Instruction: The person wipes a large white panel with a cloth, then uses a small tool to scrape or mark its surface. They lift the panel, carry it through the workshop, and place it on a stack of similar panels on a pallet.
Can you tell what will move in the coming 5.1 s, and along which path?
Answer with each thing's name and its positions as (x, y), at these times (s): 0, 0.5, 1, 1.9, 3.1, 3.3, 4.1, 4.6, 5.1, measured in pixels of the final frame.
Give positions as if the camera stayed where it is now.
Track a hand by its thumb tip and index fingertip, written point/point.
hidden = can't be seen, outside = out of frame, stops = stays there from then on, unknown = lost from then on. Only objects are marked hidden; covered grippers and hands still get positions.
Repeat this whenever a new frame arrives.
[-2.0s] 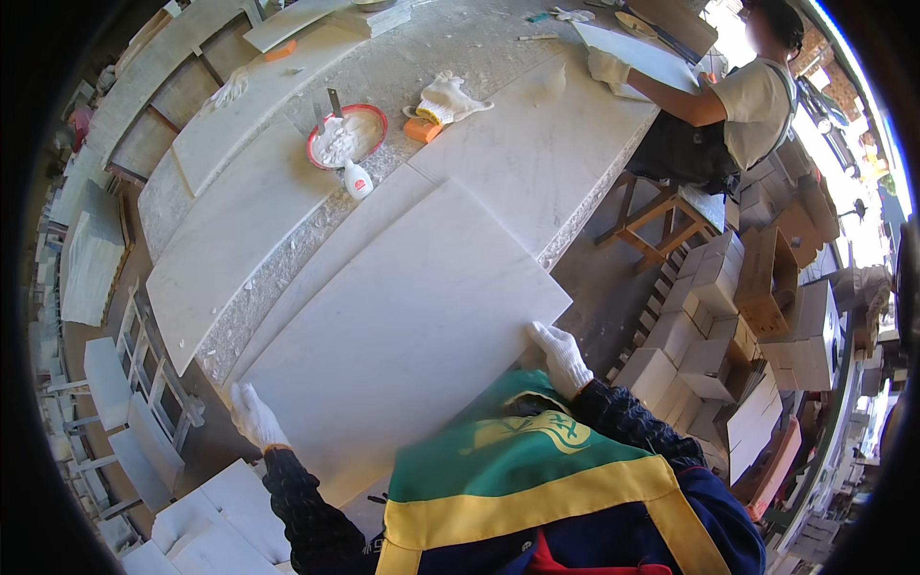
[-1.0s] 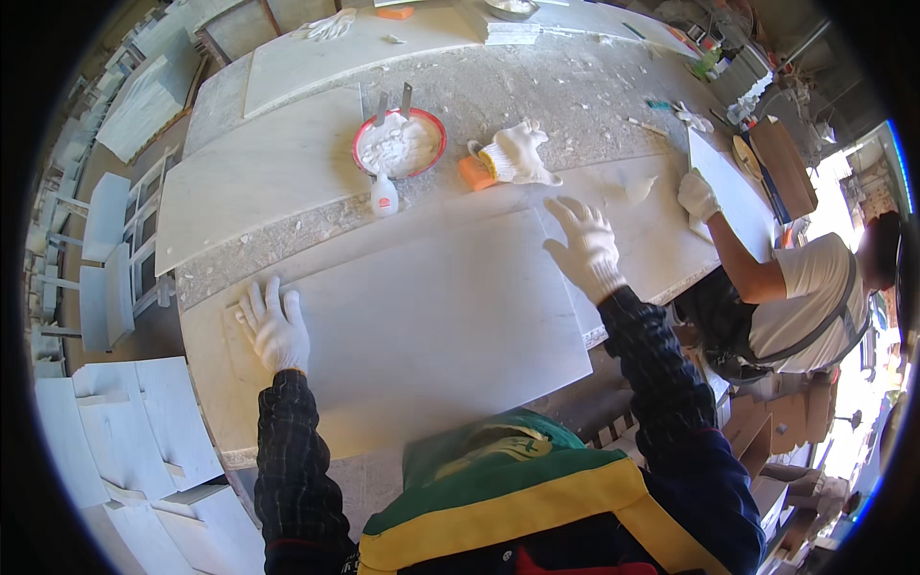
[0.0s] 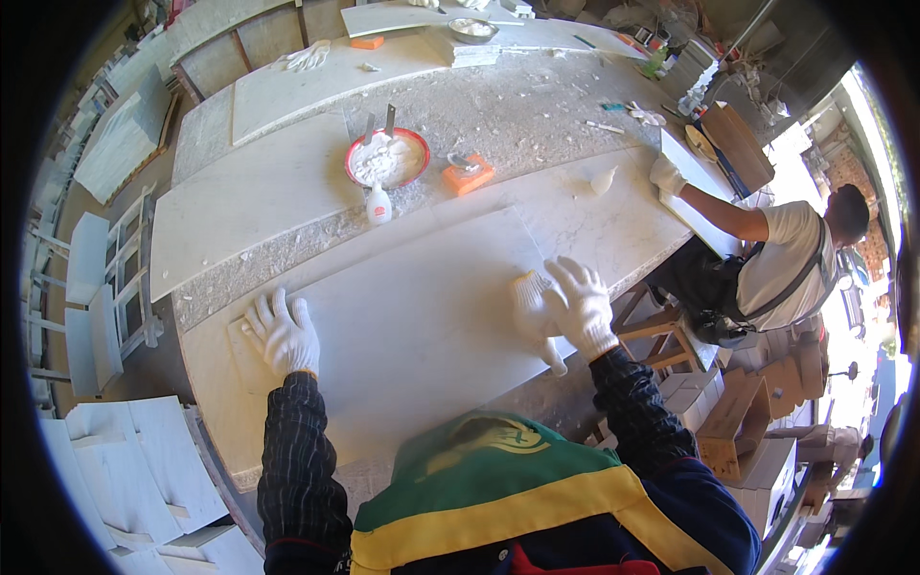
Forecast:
loose white work glove: (536, 316) (540, 349) (514, 289) (422, 295) (504, 271) (524, 288) (528, 338) (311, 444) (462, 349)
left hand: (297, 300)/(277, 289) (299, 300)/(276, 289) (300, 302)/(278, 292) (303, 302)/(283, 292) (306, 300)/(285, 289) (306, 300)/(286, 289) (249, 403)/(232, 383) (230, 416)/(216, 400) (234, 415)/(220, 401)
right hand: (550, 297)/(551, 264) (542, 367)/(541, 328) (507, 283)/(519, 252) (423, 308)/(407, 285) (494, 269)/(492, 244) (519, 285)/(524, 259) (521, 330)/(525, 303) (346, 449)/(315, 439) (468, 341)/(465, 314)

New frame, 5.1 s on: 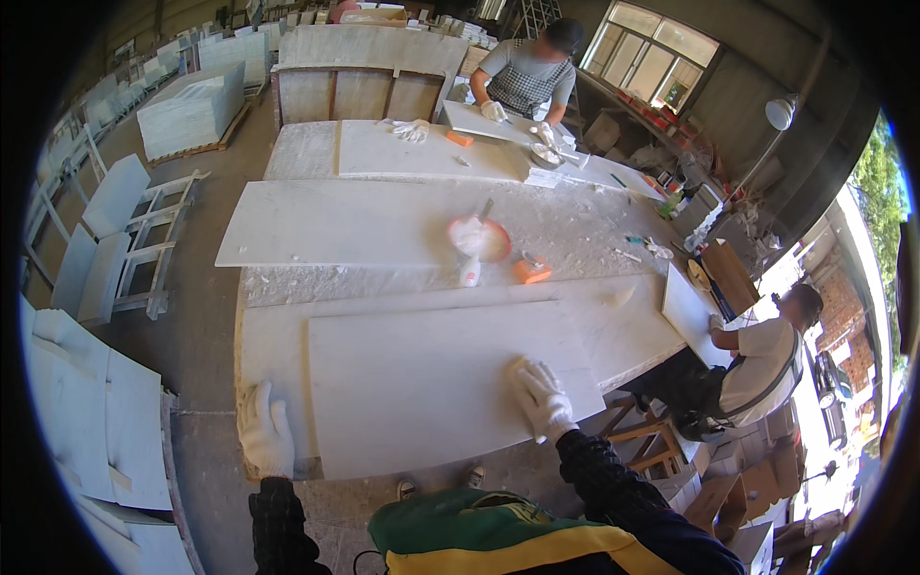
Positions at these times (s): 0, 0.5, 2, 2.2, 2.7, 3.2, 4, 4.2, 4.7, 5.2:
loose white work glove: (523, 391) (344, 413) (402, 457) (526, 419) (634, 428) (595, 309) stops
thin metal scraper blade: hidden hidden hidden hidden hidden hidden (532, 259) (532, 259) (532, 259) (490, 267)
left hand: (275, 404)/(263, 386) (270, 404)/(259, 385) (267, 402)/(257, 385) (264, 401)/(255, 386) (263, 407)/(254, 392) (282, 444)/(272, 430) (423, 333)/(419, 322) (440, 323)/(430, 304) (458, 298)/(439, 267) (468, 288)/(454, 285)
right hand: (518, 393)/(519, 372) (347, 432)/(334, 412) (423, 473)/(395, 465) (539, 432)/(523, 414) (636, 418)/(636, 403) (595, 330)/(597, 304) (549, 375)/(559, 350) (545, 384)/(555, 354) (547, 320)/(547, 305) (495, 261)/(498, 271)

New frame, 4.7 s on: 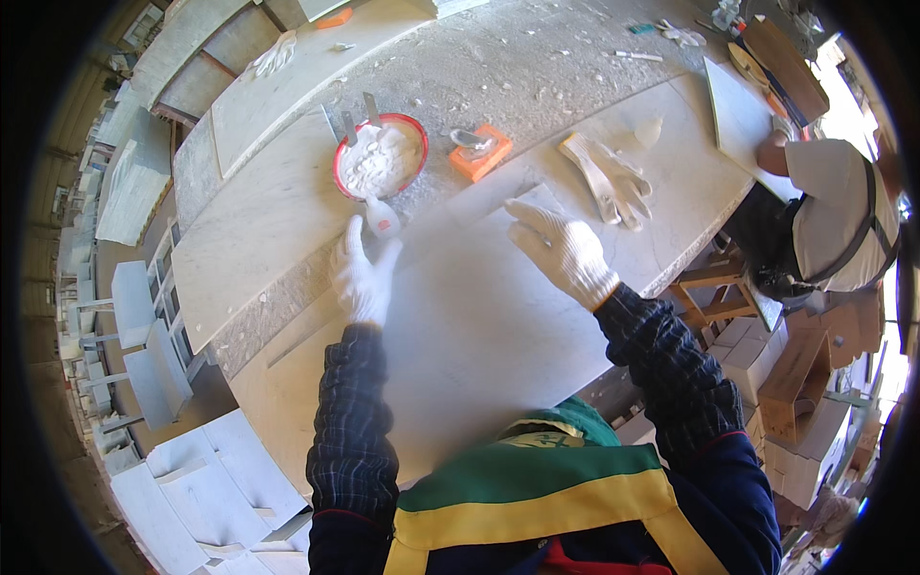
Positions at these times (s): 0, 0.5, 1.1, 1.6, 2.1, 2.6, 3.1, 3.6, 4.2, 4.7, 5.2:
small white glue bottle: (381, 218) (376, 223) (352, 256) (358, 251) (355, 248) stops
thin metal scraper blade: (470, 139) (423, 174) (421, 163) (422, 166) (487, 199) (575, 360) (571, 359) (560, 347) (561, 340) (561, 332) (557, 340)
left hand: (396, 243)/(355, 220) (397, 232)/(381, 235) (372, 255)/(363, 252) (380, 254)/(358, 263) (371, 249)/(351, 250) (367, 247)/(351, 246) (370, 245)/(353, 240) stops
right hand: (517, 240)/(514, 209) (415, 174)/(431, 180) (416, 161)/(436, 158) (437, 167)/(426, 168) (514, 214)/(499, 205) (601, 374)/(592, 360) (589, 382)/(584, 361) (573, 379)/(571, 358) (573, 372)/(571, 352) (572, 366)/(571, 345) (568, 373)/(566, 353)

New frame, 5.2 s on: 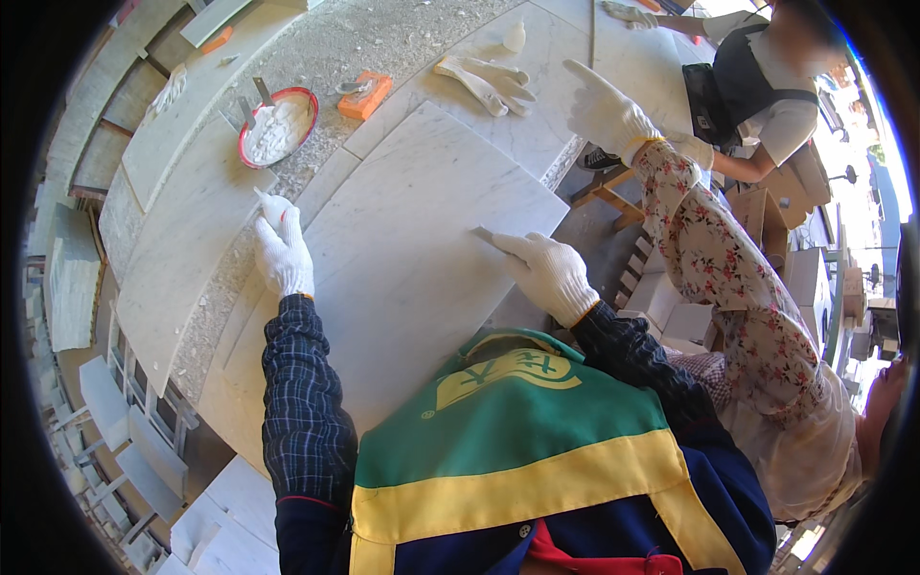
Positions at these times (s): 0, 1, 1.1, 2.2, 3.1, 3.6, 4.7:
small white glue bottle: (273, 210) (283, 211) (303, 214) (445, 248) (448, 244) (452, 243) (440, 244)
thin metal scraper blade: (489, 237) (492, 240) (488, 234) (489, 284) (488, 285) (488, 284) (499, 279)
left hand: (291, 207)/(276, 215) (301, 211)/(281, 212) (324, 216)/(305, 208) (441, 264)/(427, 257) (443, 256)/(429, 251) (448, 256)/(429, 250) (432, 265)/(426, 238)
right hand: (510, 261)/(501, 243) (510, 267)/(502, 247) (507, 260)/(499, 241) (513, 313)/(509, 285) (514, 308)/(508, 286) (514, 307)/(508, 287) (526, 304)/(521, 281)

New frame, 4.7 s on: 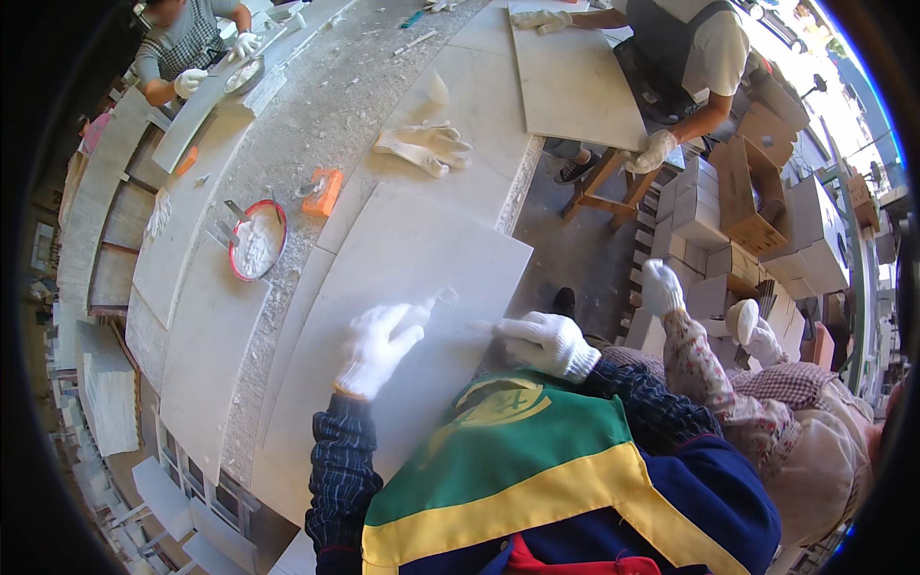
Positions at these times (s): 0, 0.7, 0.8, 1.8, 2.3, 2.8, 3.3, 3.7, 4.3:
small white glue bottle: (415, 315) (292, 262) (293, 260) stops
thin metal scraper blade: (483, 328) (457, 222) (456, 222) (472, 222) (587, 274) (573, 281) (586, 284) (592, 278) (453, 299)
left hand: (417, 332)/(407, 308) (300, 264)/(293, 262) (300, 263)/(294, 262) (459, 327)/(427, 279) (456, 292)/(429, 252) (452, 298)/(425, 253) (535, 348)/(529, 296) (463, 300)/(441, 259) (473, 309)/(467, 305)
right hand: (515, 344)/(503, 325) (472, 244)/(467, 224) (473, 245)/(468, 224) (491, 249)/(487, 228) (590, 299)/(594, 280) (578, 305)/(581, 287) (590, 307)/(594, 289) (595, 302)/(600, 283) (483, 334)/(476, 301)

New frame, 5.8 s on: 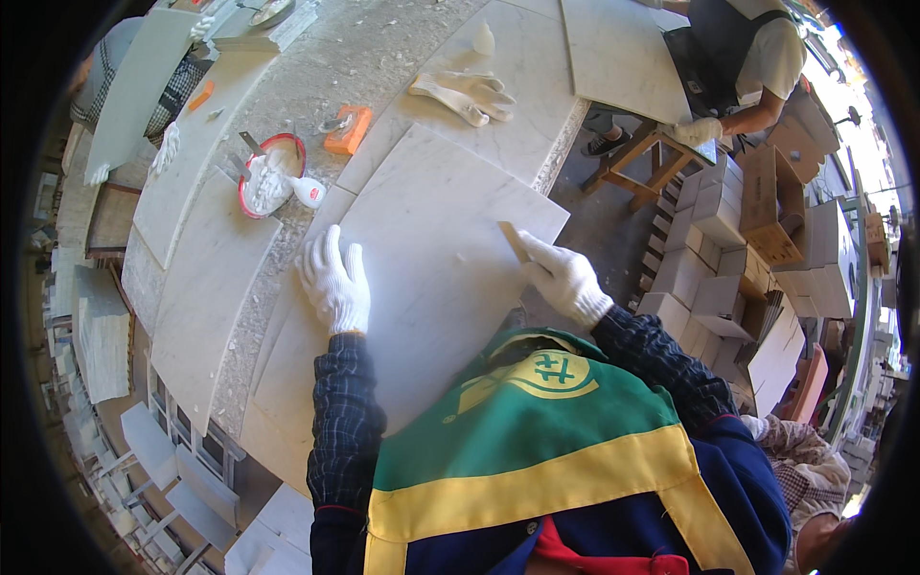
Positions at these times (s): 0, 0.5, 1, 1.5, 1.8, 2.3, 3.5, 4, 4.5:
thin metal scraper blade: (513, 241) (587, 279) (589, 282) (496, 241) (488, 243) (487, 249) (593, 257) (578, 250) (465, 180)
left hand: (356, 246)/(333, 228) (449, 283)/(436, 258) (424, 274)/(413, 248) (360, 256)/(340, 239) (360, 254)/(340, 238) (358, 252)/(338, 236) (473, 268)/(456, 223) (270, 295)/(252, 284) (347, 349)/(320, 334)
right hand: (529, 268)/(520, 236) (585, 306)/(595, 276) (585, 308)/(594, 278) (504, 258)/(505, 244) (500, 262)/(488, 240) (504, 270)/(483, 243) (599, 281)/(600, 258) (591, 272)/(589, 245) (493, 195)/(476, 174)

